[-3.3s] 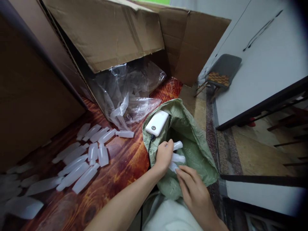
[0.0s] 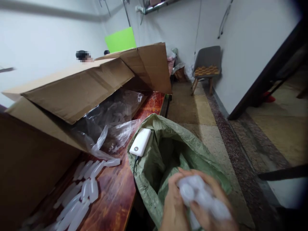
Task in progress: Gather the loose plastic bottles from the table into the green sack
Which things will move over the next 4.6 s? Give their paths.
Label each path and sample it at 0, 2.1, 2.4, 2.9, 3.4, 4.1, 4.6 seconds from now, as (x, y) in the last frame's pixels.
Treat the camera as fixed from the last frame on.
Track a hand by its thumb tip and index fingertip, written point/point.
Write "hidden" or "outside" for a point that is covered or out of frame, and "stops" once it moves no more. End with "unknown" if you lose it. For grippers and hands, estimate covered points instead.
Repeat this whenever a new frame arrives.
bunch of translucent plastic bottles: (200, 196) outside outside outside outside outside outside
left hand: (179, 186)/(185, 177) outside outside unknown

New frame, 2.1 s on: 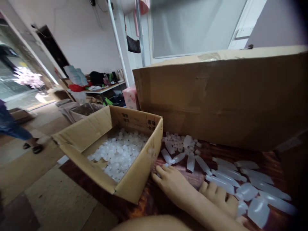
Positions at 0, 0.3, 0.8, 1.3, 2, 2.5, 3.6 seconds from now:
bunch of translucent plastic bottles: (241, 209) (225, 214) (199, 224) outside (166, 205) (161, 213) (156, 213)
left hand: (196, 163)/(191, 155) (183, 158)/(180, 150) unknown
right hand: (158, 182)/(156, 180) (167, 178)/(162, 173) unknown

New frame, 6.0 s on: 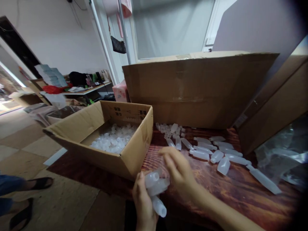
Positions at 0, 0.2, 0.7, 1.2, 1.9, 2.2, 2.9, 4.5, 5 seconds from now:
bunch of translucent plastic bottles: (157, 189) (155, 187) (152, 185) (153, 184) (170, 150) (173, 150) (172, 154) (166, 148) (171, 149)
left hand: (142, 171)/(148, 173) (142, 168)/(149, 171) (143, 167)/(149, 171) (143, 168)/(149, 171) (166, 135)/(167, 142) unknown
right hand: (166, 153)/(159, 153) (171, 135)/(169, 136) (163, 139)/(163, 136) (167, 123)/(167, 126) (185, 145)/(178, 138) (183, 149)/(178, 147) (187, 145)/(184, 153) (181, 150)/(178, 144) (181, 154)/(176, 153)

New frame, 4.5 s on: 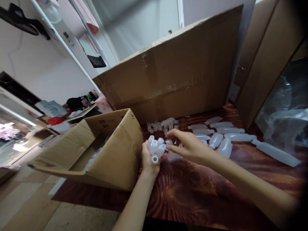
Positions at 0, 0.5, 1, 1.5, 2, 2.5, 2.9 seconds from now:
right hand: (168, 147)/(165, 141) (170, 151)/(164, 151) (172, 161)/(176, 152) (171, 150)/(171, 150) (168, 149)/(168, 147) (171, 135)/(171, 139) (168, 130)/(168, 127)

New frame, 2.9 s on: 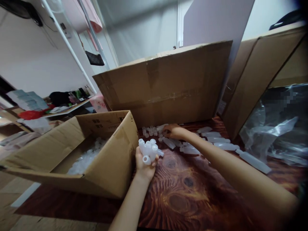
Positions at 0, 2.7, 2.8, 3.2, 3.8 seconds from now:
bunch of translucent plastic bottles: (149, 151) hidden hidden (156, 155) (154, 154)

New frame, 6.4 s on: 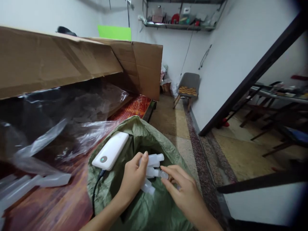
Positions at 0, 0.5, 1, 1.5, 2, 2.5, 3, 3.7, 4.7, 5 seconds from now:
bunch of translucent plastic bottles: (152, 172) (147, 170) (153, 179) (154, 187) (157, 198) (156, 201) (160, 205) (157, 202) (154, 191) (150, 180)
small clear bottle cap: hidden hidden hidden hidden hidden hidden hidden hidden (162, 196) (167, 219)
left hand: (148, 153)/(143, 167) (144, 153)/(141, 167) (150, 158)/(150, 174) (152, 163)/(151, 178) (157, 170)/(160, 186) (157, 171)/(159, 187) (159, 174)/(157, 191) (157, 172)/(157, 188) (151, 165)/(149, 182) (143, 159)/(142, 176)
right hand: (164, 178)/(160, 170) (156, 176)/(148, 167) (162, 185)/(155, 177) (165, 194)/(161, 187) (168, 208)/(160, 198) (171, 213)/(159, 206) (167, 207)/(171, 215) (165, 212)/(165, 207) (158, 202)/(161, 198) (167, 198)/(168, 204)

